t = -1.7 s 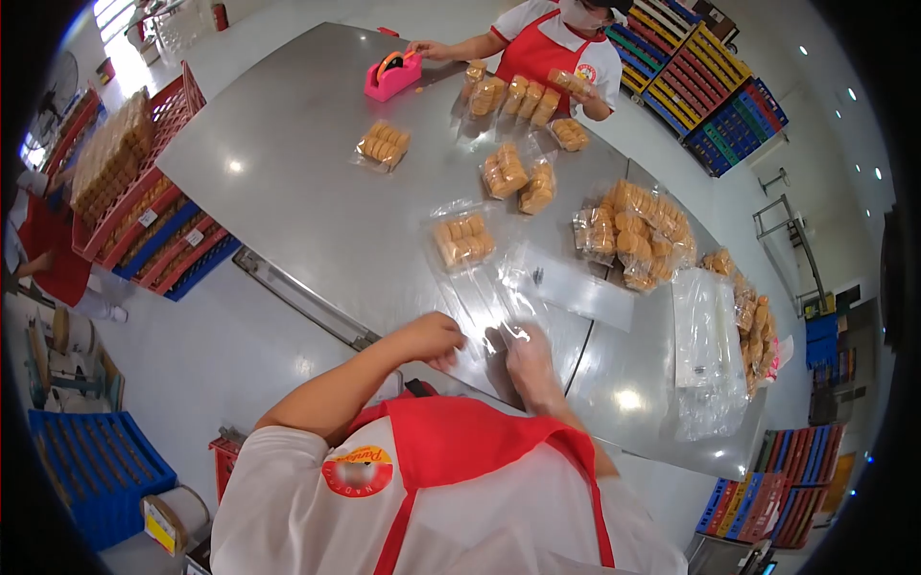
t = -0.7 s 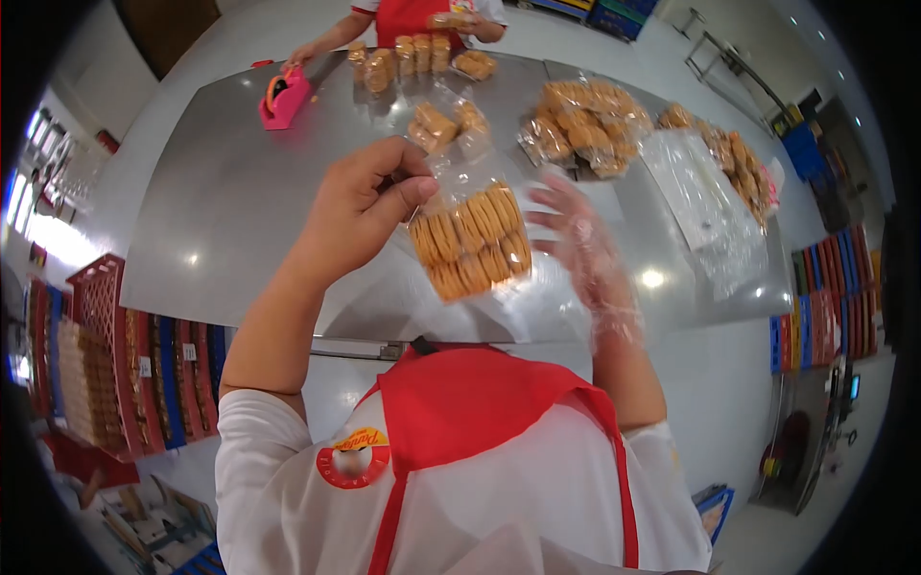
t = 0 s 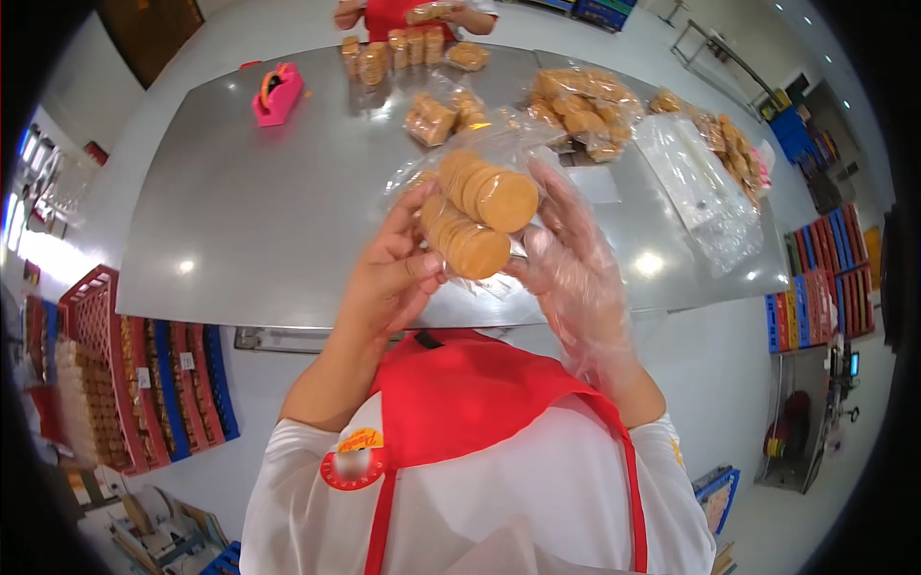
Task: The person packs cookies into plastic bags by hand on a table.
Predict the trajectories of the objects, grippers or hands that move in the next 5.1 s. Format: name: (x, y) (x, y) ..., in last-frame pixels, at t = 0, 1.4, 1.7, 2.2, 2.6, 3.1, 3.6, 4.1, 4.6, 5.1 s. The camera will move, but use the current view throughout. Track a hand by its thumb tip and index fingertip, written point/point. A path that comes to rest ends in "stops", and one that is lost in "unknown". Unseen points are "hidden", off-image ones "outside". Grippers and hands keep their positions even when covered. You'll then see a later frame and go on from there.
long clear plastic bag: (439, 216) (439, 216) (439, 216) (439, 216) (439, 216) (439, 216) (439, 216) (439, 216) (439, 216) (493, 234)
small cookie pack: (475, 213) (520, 238) (527, 259) (532, 277) (566, 311) (511, 317) (512, 320) (512, 331) (511, 342) (551, 315)
left hand: (438, 259)/(436, 182) (481, 285)/(471, 193) (488, 309)/(473, 211) (505, 325)/(498, 279) (529, 350)/(538, 326) (504, 282)/(502, 263) (491, 287)/(498, 283) (478, 327)/(495, 303) (482, 324)/(495, 317) (520, 265)/(516, 255)

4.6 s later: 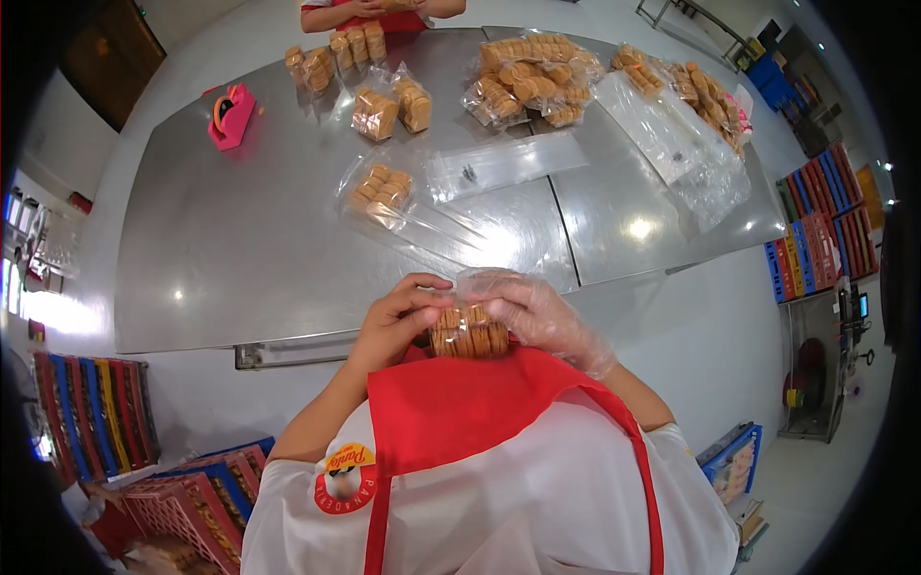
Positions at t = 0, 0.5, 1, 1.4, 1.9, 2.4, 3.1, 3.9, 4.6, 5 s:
long clear plastic bag: (417, 223) (417, 220) (436, 214) (422, 180) (452, 163) (491, 203) (465, 196) (439, 199) stops
small cookie pack: (468, 329) (510, 294) (580, 240) (547, 184) (515, 205) (453, 203) (409, 180) (389, 182) stops
small cookie pack: (492, 101) (492, 101) (492, 101) (492, 101) (492, 101) (492, 101) (492, 101) (492, 101) (489, 92) (519, 240)
left hand: (435, 314)/(448, 305) (466, 247)/(462, 237) (499, 261)/(500, 250) (463, 208)/(474, 180) (499, 205)/(505, 165) (561, 256)/(557, 227) (548, 257)/(541, 234) (342, 229)/(349, 229) (368, 241)/(367, 239) (514, 201)/(495, 172)
right hand: (482, 322)/(467, 298) (509, 301)/(499, 252) (597, 242)/(575, 210) (559, 203)/(561, 144) (511, 211)/(499, 167) (475, 204)/(467, 183) (449, 175)/(439, 173) (539, 196)/(535, 195) (512, 84)/(512, 79) (526, 158)/(523, 159)

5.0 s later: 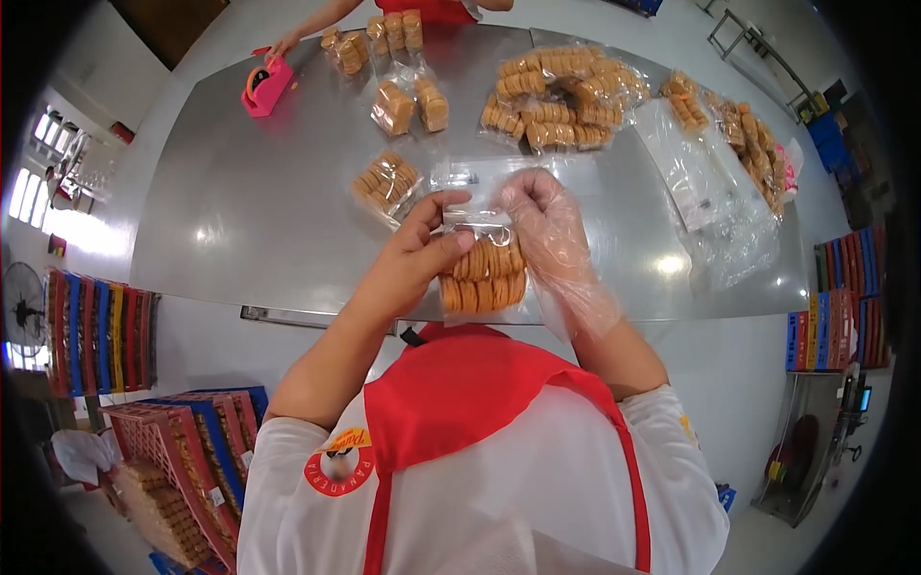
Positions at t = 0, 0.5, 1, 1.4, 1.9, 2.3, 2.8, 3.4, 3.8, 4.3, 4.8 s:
small cookie pack: (482, 272) (474, 312) (470, 294) (496, 281) (501, 279) (527, 175) (478, 160) stops
small cookie pack: (551, 135) (551, 135) (551, 135) (551, 135) (551, 135) (551, 135) (544, 111) (556, 165) (499, 263) (525, 286) (481, 323)
left hand: (469, 238)/(467, 200) (451, 264)/(452, 273) (421, 246)/(438, 244) (477, 346)/(477, 265) (472, 343)/(474, 267) (358, 237)/(354, 229) (358, 241)/(357, 235) (367, 238)/(359, 223) (485, 292)/(476, 226) (488, 277)/(486, 248) (444, 270)/(440, 278)
right hand: (500, 191)/(499, 191) (490, 260)/(487, 271) (497, 223)/(487, 237) (543, 199)/(516, 210) (550, 195)/(530, 199) (567, 181)/(562, 174) (527, 131)/(563, 102) (583, 165)/(553, 167) (615, 254)/(535, 212) (553, 231)/(532, 229) (493, 268)/(485, 276)

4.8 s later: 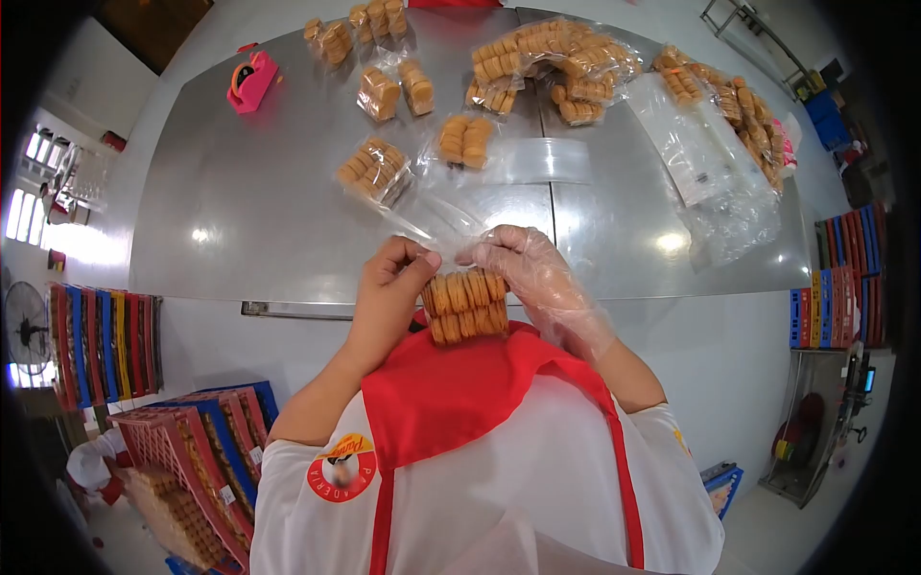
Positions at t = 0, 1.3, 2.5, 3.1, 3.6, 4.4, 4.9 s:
long clear plastic bag: (410, 203) (410, 203) (410, 203) (410, 203) (412, 202) (386, 151) (409, 157)
small cookie pack: (466, 306) (459, 334) (460, 299) (538, 256) (593, 267) (581, 194) (569, 197)
left hand: (430, 253)/(427, 261) (419, 286)/(421, 282) (447, 292)/(444, 291) (516, 231)/(526, 272) (486, 254)/(495, 240) (437, 188)/(467, 167) (460, 207)/(497, 155)
right hand: (479, 249)/(472, 257) (473, 278)/(460, 272) (495, 323)/(463, 235) (564, 260)/(533, 199) (604, 283)/(610, 236) (592, 229)/(596, 153) (574, 232)/(593, 162)

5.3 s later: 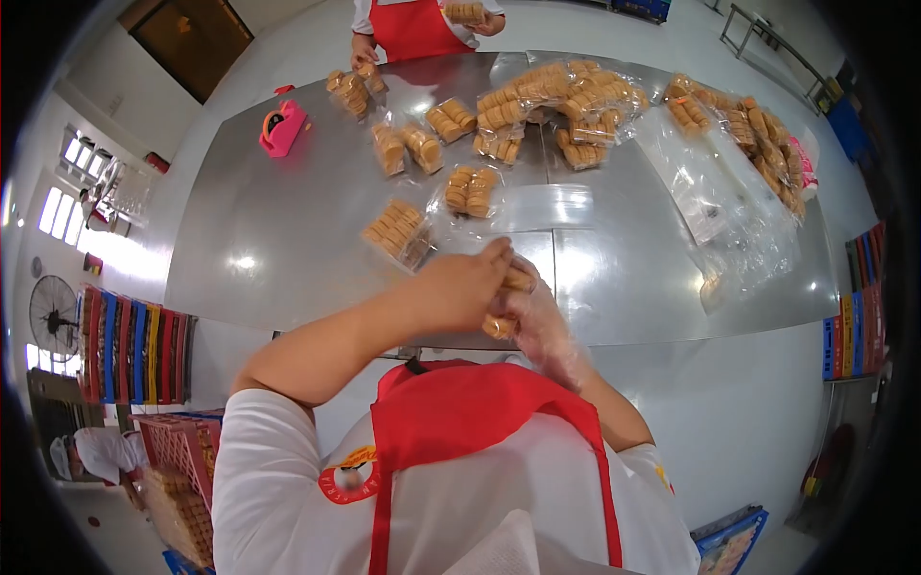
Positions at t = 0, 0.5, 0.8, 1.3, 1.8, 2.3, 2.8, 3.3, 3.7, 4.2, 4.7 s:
long clear plastic bag: (422, 252) (446, 270) (443, 264) (420, 232) (402, 240) stops
small cookie pack: (396, 231) (396, 231) (396, 231) (376, 200) stops
small cookie pack: (508, 298) (461, 274) (452, 266) (423, 239) (400, 247) stops
small cookie pack: hidden hidden hidden hidden (506, 126) (506, 126) (506, 126) (506, 124) (479, 244) (452, 337) (447, 345)
left hand: (486, 304)/(505, 251) (511, 343)/(532, 293) (497, 313)/(508, 262) (455, 291)/(448, 271) (432, 305)/(434, 294) (358, 297)/(359, 290) (342, 253)/(340, 247) (342, 252)/(342, 248) (361, 251)/(359, 240) (423, 299)/(425, 294) (413, 317)/(429, 308)
right hand: (493, 295)/(491, 261) (461, 279)/(456, 260) (455, 288)/(444, 270) (420, 241)/(417, 220) (382, 260)/(360, 230) (507, 290)/(502, 293) (563, 176)/(578, 155) (524, 141)/(518, 131) (472, 170)/(468, 174) (453, 286)/(449, 290) (448, 303)/(443, 308)

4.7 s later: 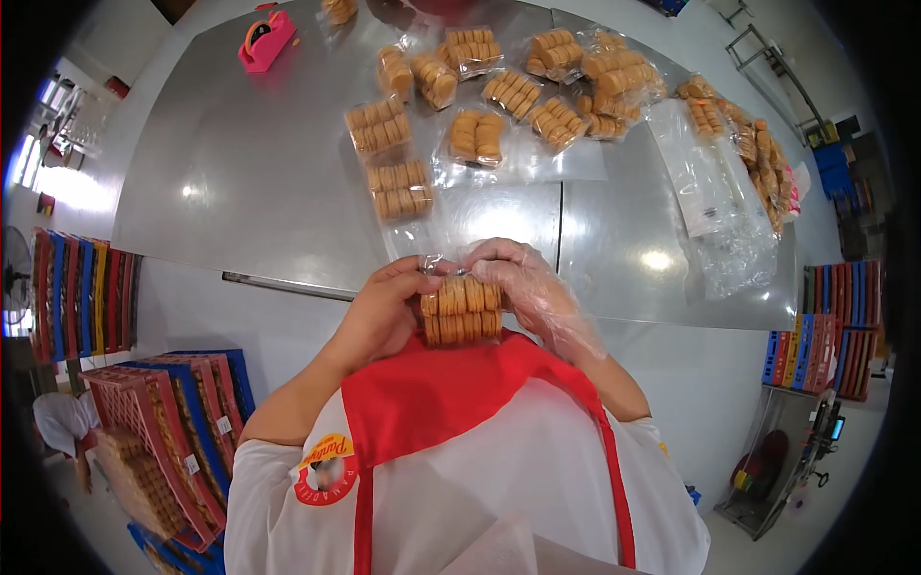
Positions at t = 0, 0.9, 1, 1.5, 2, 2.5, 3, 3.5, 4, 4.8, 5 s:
long clear plastic bag: (396, 180) (396, 180) (396, 180) (396, 180) (396, 180) (393, 177) (391, 174) (422, 198) (439, 214) (444, 227) (443, 226)
small cookie pack: (460, 309) (465, 318) (457, 316) (527, 303) (536, 309) (539, 314) (594, 320) (499, 291) (501, 233) (481, 250) (457, 234)
left hand: (431, 276)/(448, 266) (452, 289)/(463, 287) (460, 283)/(469, 283) (490, 330)/(506, 257) (471, 319)/(497, 290) (412, 256)/(430, 246) (424, 247)/(450, 220) (473, 274)/(507, 238) (499, 283)/(524, 239) (510, 307)/(521, 274) (510, 310)/(521, 276)
right hand: (476, 264)/(467, 269) (469, 339)/(475, 286) (461, 352)/(478, 273) (576, 308)/(519, 252) (575, 338)/(550, 251) (524, 330)/(573, 277) (568, 344)/(645, 278) (516, 288)/(494, 271) (518, 250)/(500, 236) (508, 270)/(494, 251) (481, 255)/(479, 239)

